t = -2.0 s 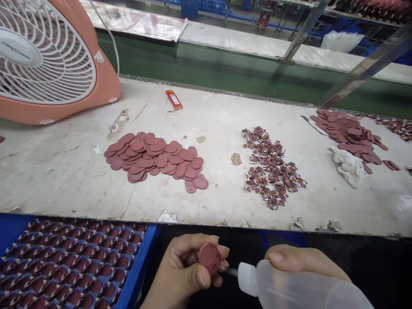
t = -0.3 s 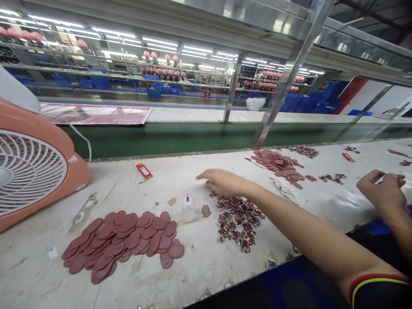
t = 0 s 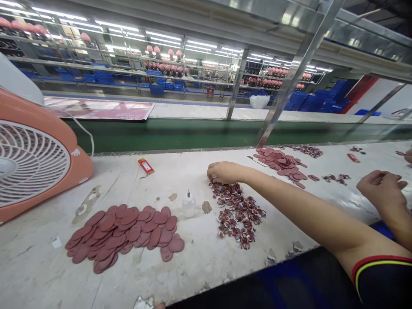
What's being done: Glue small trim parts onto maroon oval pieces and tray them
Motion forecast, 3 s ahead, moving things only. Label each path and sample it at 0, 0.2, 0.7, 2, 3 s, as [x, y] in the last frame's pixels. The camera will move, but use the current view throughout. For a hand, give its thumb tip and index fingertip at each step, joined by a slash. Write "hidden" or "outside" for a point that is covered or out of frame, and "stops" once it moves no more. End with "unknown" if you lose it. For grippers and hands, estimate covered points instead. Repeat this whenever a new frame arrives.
small maroon and white trim part: hidden [218, 169] outside outside outside
right hand: [206, 178]/[206, 175] [215, 173]/[215, 169] outside outside outside

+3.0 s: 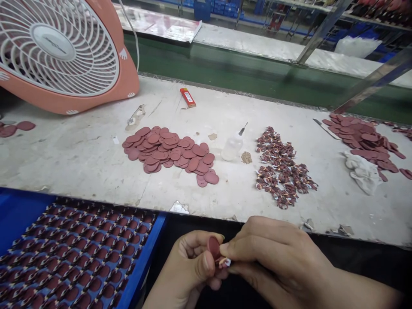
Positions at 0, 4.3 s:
left hand: [220, 252]/[222, 243] [219, 225]/[231, 234]

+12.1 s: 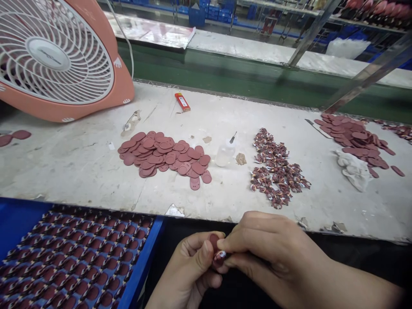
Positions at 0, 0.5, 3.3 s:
small maroon and white trim part: [220, 256] [213, 247] hidden
left hand: [216, 241]/[223, 242] [207, 238]/[215, 234] [173, 215]/[173, 192]
right hand: [228, 256]/[223, 262] [235, 262]/[223, 224] [218, 163]/[223, 151]

